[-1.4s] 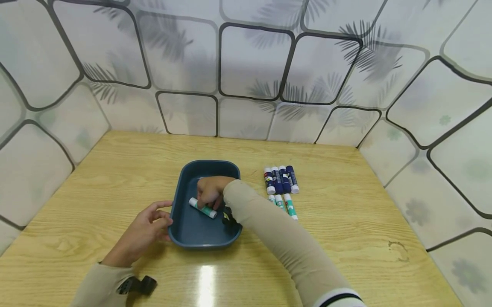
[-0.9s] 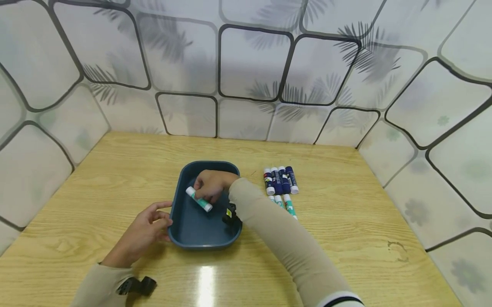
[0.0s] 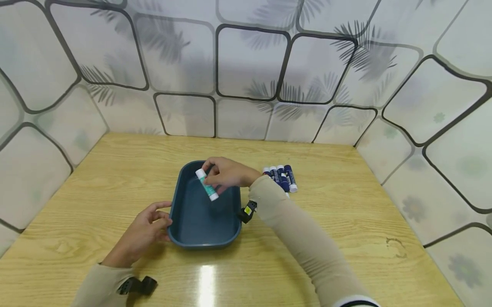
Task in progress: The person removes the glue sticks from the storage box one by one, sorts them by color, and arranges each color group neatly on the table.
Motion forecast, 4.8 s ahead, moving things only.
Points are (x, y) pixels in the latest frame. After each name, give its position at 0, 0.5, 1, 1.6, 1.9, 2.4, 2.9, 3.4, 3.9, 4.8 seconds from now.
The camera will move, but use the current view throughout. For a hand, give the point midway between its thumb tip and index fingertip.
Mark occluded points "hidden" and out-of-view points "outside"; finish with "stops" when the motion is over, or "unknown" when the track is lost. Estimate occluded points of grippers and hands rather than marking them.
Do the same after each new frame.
green and white glue stick: (207, 185) (232, 180) (256, 180) (278, 183) (287, 187) (298, 194) (300, 202) (299, 203) (297, 204) hidden
right hand: (203, 177) (228, 172) (251, 173) (276, 175) (284, 178) (296, 185) (299, 194) (297, 196) (295, 198) unknown

